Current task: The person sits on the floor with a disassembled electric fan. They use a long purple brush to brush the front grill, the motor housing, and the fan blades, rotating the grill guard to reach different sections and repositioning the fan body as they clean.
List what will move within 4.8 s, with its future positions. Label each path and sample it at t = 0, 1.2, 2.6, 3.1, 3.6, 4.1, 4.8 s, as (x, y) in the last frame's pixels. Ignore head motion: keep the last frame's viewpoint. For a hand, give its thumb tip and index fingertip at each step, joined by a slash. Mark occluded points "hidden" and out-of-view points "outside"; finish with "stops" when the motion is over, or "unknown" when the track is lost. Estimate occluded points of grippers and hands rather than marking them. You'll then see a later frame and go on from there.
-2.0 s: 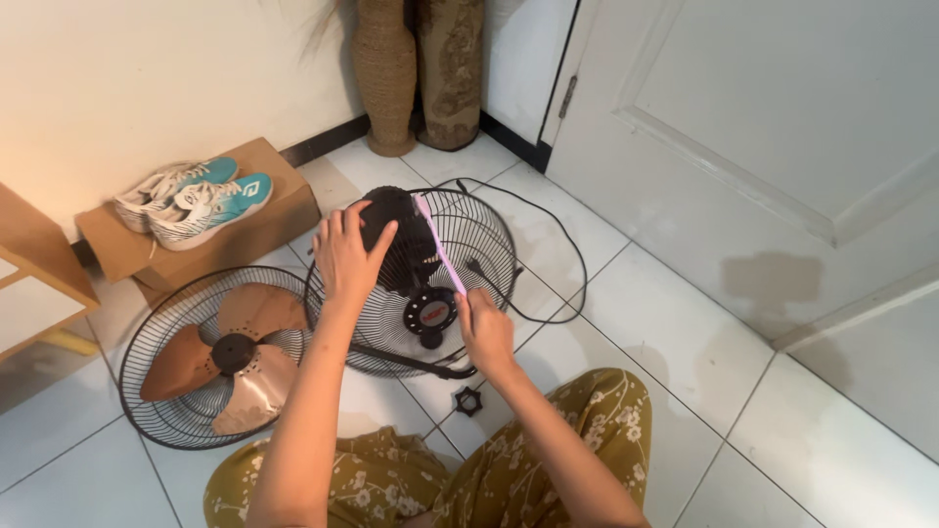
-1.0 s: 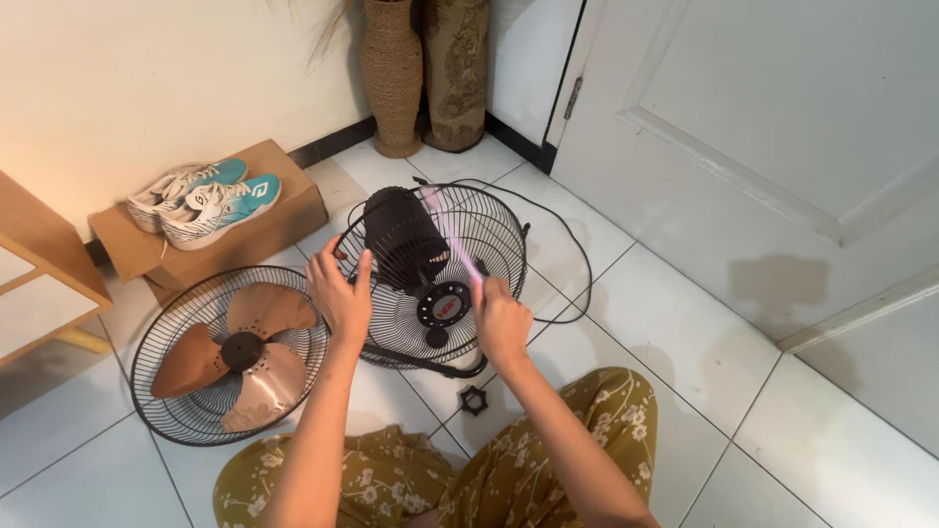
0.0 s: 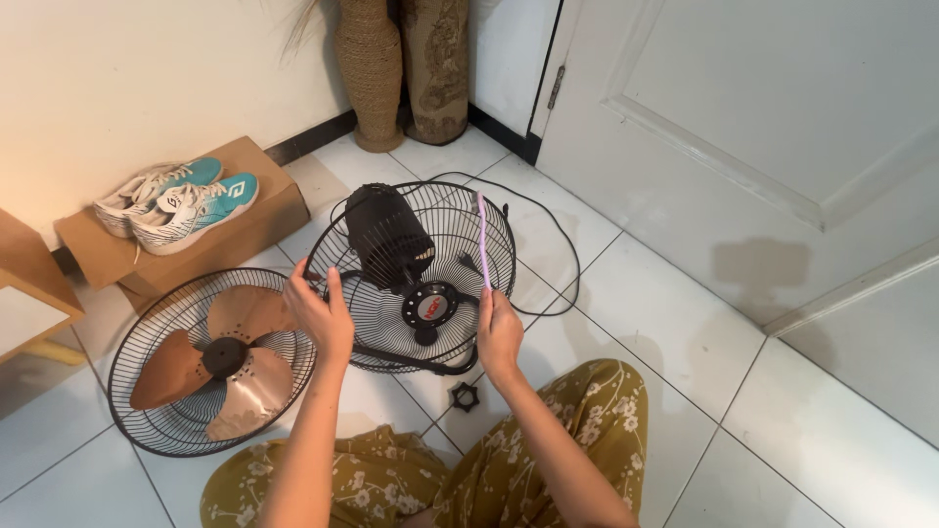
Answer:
purple toothbrush: (484, 249) (480, 256) (424, 249) (448, 236) (405, 230) (419, 232) (469, 231)
left hand: (334, 268)/(309, 260) (335, 281)/(318, 281) (325, 307)/(300, 303) (325, 309)/(298, 304) (335, 286)/(300, 279) (343, 273)/(306, 263) (341, 270)/(306, 259)
right hand: (486, 291)/(486, 311) (478, 300)/(481, 311) (452, 284)/(466, 300) (451, 290)/(462, 301) (461, 270)/(433, 233) (476, 271)/(457, 243) (485, 264)/(483, 243)

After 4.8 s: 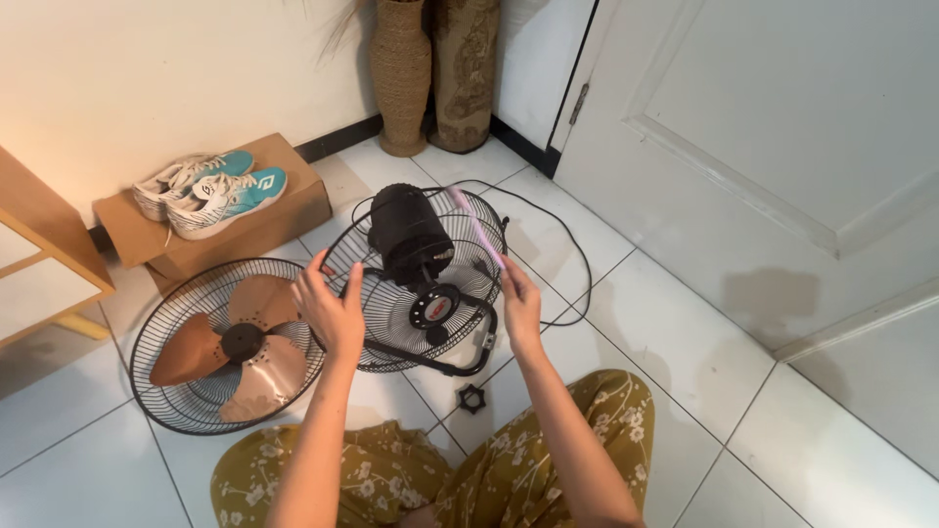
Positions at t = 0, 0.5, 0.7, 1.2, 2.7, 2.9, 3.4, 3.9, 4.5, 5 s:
purple toothbrush: (484, 238) (491, 250) (487, 276) (459, 281) (503, 270) (500, 273) (541, 243) (594, 261) (710, 235) (706, 295)
black wire front fan grill with logo hub: (415, 282) (427, 285) (435, 283) (434, 291) (436, 294) (431, 295) (422, 277) (454, 325) (556, 311) (497, 259)
left hand: (359, 266)/(326, 254) (338, 295)/(321, 293) (345, 304)/(330, 302) (343, 312)/(331, 311) (337, 317)/(330, 317) (331, 317)/(329, 315) (303, 298)/(325, 315) (364, 310)/(359, 347) (463, 365)/(479, 353) (361, 297)/(370, 268)
right hand: (498, 271)/(497, 251) (513, 288)/(516, 269) (500, 306)/(500, 287) (480, 321)/(480, 298) (506, 310)/(509, 291) (525, 303)/(524, 296) (527, 243)/(519, 261) (564, 268)/(563, 274) (610, 336)/(661, 286) (672, 348)/(649, 334)

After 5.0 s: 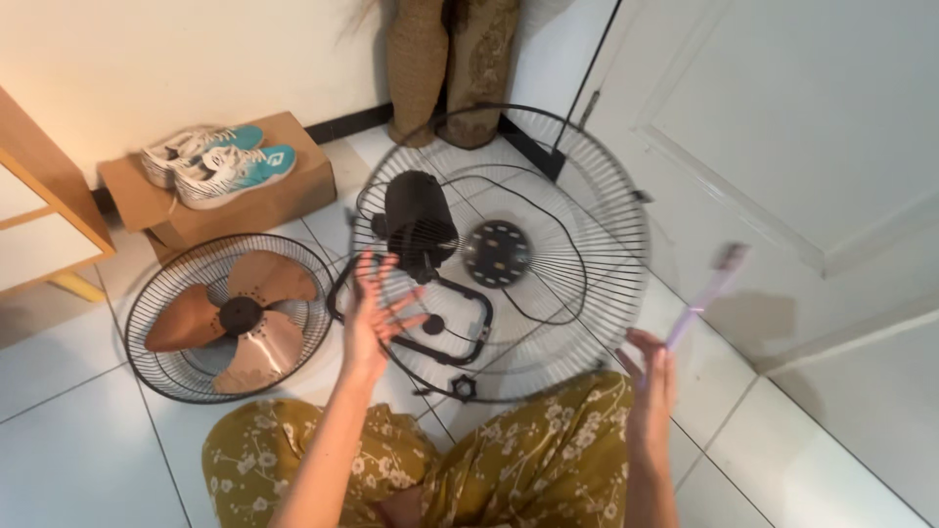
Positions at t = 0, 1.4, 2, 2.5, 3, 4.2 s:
purple toothbrush: (697, 305) (418, 249) (383, 246) (400, 250) (436, 202) (544, 246)
black wire front fan grill with logo hub: (497, 254) (451, 264) (455, 262) (453, 263) (449, 266) (416, 212)
left hand: (361, 280)/(371, 254) (324, 275)/(338, 260) (331, 274)/(345, 258) (329, 282)/(343, 267) (329, 283)/(344, 267) (279, 261)/(288, 236)
right hand: (661, 354)/(639, 339) (441, 281)/(455, 286) (414, 266)/(437, 269) (439, 263)/(457, 258) (455, 231)/(470, 238) (552, 284)/(562, 301)

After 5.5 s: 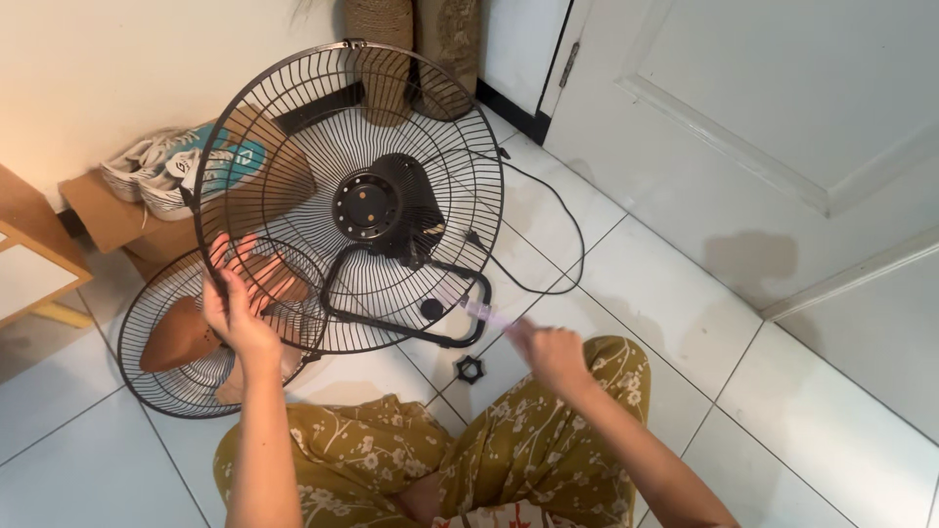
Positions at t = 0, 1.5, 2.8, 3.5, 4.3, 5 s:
purple toothbrush: (481, 312) (466, 319) (437, 176) (524, 213) (455, 250) (433, 306)
black wire front fan grill with logo hub: (359, 202) (383, 232) (404, 255) (427, 249) (435, 271) (435, 270)
left hand: (225, 271)/(224, 242) (279, 180)/(289, 165) (306, 241)/(218, 213) (321, 312)/(332, 298) stops
right hand: (516, 329)/(532, 325) (486, 336)/(503, 342) (471, 188)/(479, 184) (530, 252)/(533, 256) (480, 278)/(484, 291) (469, 309)/(490, 316)

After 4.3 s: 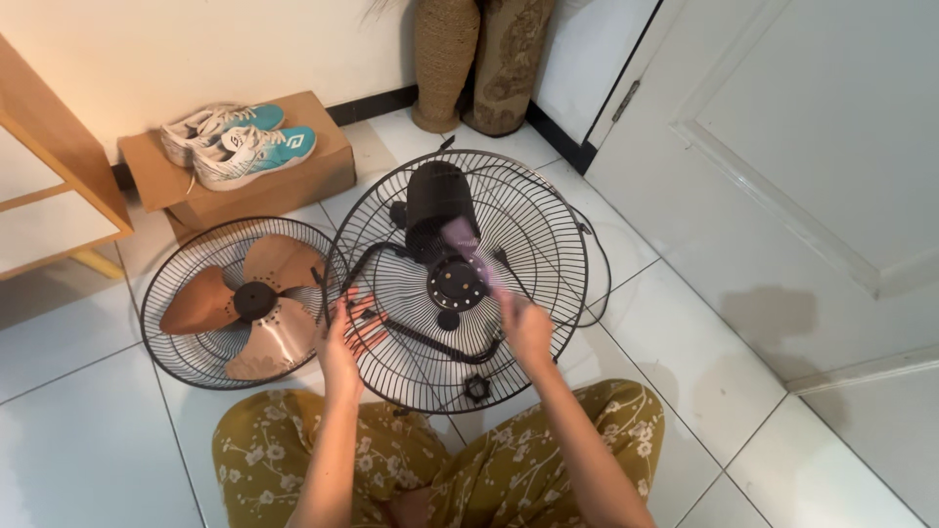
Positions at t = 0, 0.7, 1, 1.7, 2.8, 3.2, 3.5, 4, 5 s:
purple toothbrush: (480, 264) (448, 316) (430, 323) (434, 273) (455, 246) (488, 234) (467, 253) (441, 294) (499, 282)
black wire front fan grill with logo hub: (456, 282) (457, 281) (459, 281) (461, 288) (463, 287) (457, 287) (456, 288) (458, 286) (416, 248)
left hand: (339, 303)/(353, 295) (336, 300)/(355, 292) (340, 299)/(358, 291) (341, 303)/(357, 294) (340, 297)/(360, 289) (335, 300)/(354, 291) (336, 303)/(355, 294) (336, 305)/(355, 297) (288, 288)/(293, 275)
right hand: (500, 297)/(501, 310) (483, 326)/(503, 336) (469, 330)/(488, 331) (453, 287)/(472, 292) (468, 275)/(493, 292) (493, 266)/(510, 286) (489, 280)/(498, 299) (456, 317)/(476, 336) (511, 311)/(527, 331)

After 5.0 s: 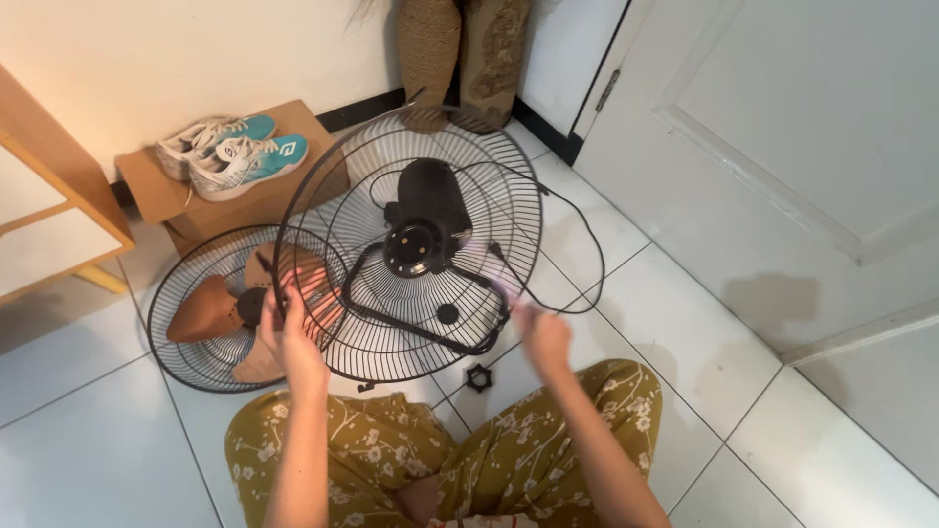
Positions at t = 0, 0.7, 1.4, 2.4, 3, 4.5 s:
purple toothbrush: (496, 276) (468, 344) (508, 311) (535, 242) (554, 229) (575, 288)
black wire front fan grill with logo hub: (412, 246) (401, 228) (390, 217) (403, 201) (404, 200) (445, 256)
left hand: (290, 292)/(293, 280) (280, 290)/(287, 275) (271, 290)/(274, 276) (285, 239)/(283, 226) (284, 230)/(283, 218) (392, 388)/(378, 340)
right hand: (509, 303)/(526, 322) (500, 352)/(526, 365) (527, 321)/(555, 330) (543, 260)/(570, 270) (552, 238)/(575, 252) (542, 297)/(540, 314)

